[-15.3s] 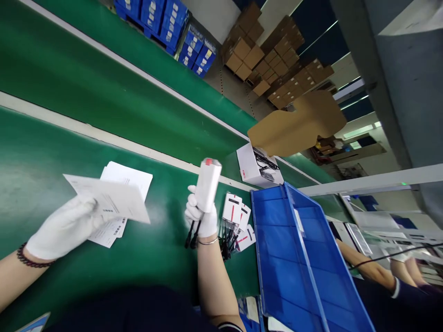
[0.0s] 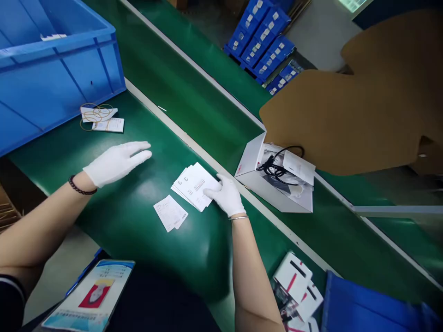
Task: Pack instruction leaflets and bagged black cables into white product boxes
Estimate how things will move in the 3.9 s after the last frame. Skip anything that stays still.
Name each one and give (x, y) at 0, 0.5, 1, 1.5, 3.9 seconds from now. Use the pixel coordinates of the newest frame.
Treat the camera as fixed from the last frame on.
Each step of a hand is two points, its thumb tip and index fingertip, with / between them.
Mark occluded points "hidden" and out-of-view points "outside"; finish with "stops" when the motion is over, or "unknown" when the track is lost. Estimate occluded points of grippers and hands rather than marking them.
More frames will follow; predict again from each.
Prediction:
white instruction leaflet: (198, 185) (185, 183) (129, 160) (116, 178) (200, 242)
small white printed card: (168, 212) (168, 212) (174, 208) (182, 215) (188, 227)
left hand: (148, 155)/(148, 147) (178, 181)/(174, 159) (117, 163)/(112, 154) (101, 185)/(100, 168) (187, 233)/(193, 231)
right hand: (202, 193)/(214, 176) (201, 190)/(203, 187) (174, 214)/(182, 207) (191, 211)/(190, 205) (188, 220)/(195, 202)

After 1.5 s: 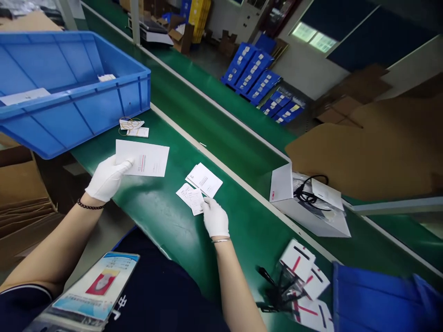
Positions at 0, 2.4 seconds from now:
white instruction leaflet: (143, 159) (211, 226)
left hand: (133, 159)/(131, 153) (198, 214)/(204, 215)
right hand: (203, 203)/(202, 199) (199, 205)/(206, 190)

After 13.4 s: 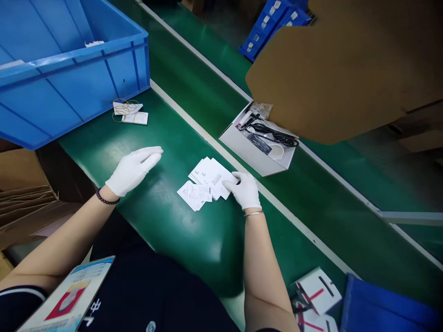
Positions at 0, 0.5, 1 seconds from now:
white instruction leaflet: (217, 177) (230, 172) (151, 155)
left hand: (159, 154)/(162, 152) (195, 176)/(201, 154) (135, 157)/(143, 148)
right hand: (224, 182)/(231, 175) (242, 185)/(251, 186) (201, 203)/(206, 184)

